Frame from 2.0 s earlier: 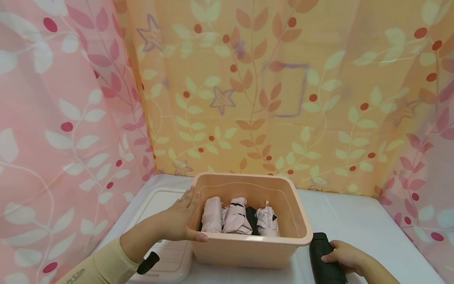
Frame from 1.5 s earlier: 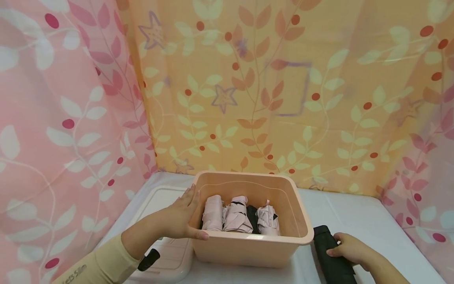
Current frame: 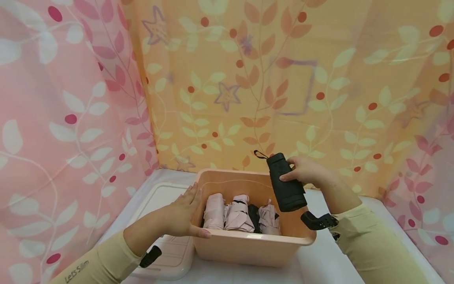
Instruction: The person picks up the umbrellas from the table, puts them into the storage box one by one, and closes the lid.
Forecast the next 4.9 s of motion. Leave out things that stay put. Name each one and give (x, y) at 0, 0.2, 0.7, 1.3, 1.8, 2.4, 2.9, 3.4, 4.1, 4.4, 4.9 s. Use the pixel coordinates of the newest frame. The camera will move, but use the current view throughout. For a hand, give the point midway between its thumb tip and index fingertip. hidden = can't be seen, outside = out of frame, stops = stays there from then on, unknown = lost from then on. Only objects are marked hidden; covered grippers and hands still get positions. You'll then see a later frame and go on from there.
black folded umbrella: (286, 183) (273, 189) (264, 204) (265, 206) (265, 218) stops
right hand: (281, 173) (268, 178) (256, 194) (259, 196) (266, 171) (273, 162) (289, 157) (304, 190) (298, 215) stops

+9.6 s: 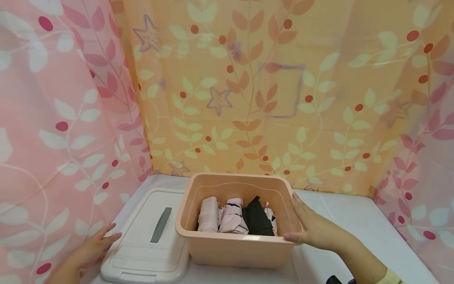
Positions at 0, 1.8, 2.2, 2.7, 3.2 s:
white box lid with gray handle: (157, 226) (157, 218) (154, 208) (144, 176) hidden
left hand: (114, 232) (115, 227) (113, 213) (94, 192) unknown

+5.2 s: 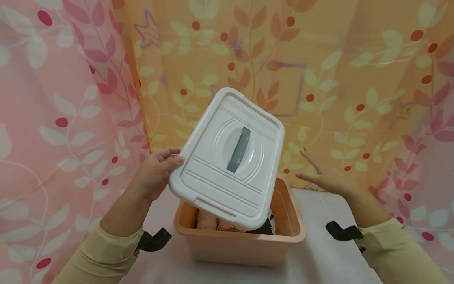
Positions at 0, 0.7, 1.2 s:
white box lid with gray handle: (235, 152) (245, 158) hidden
right hand: (298, 163) (288, 126) unknown

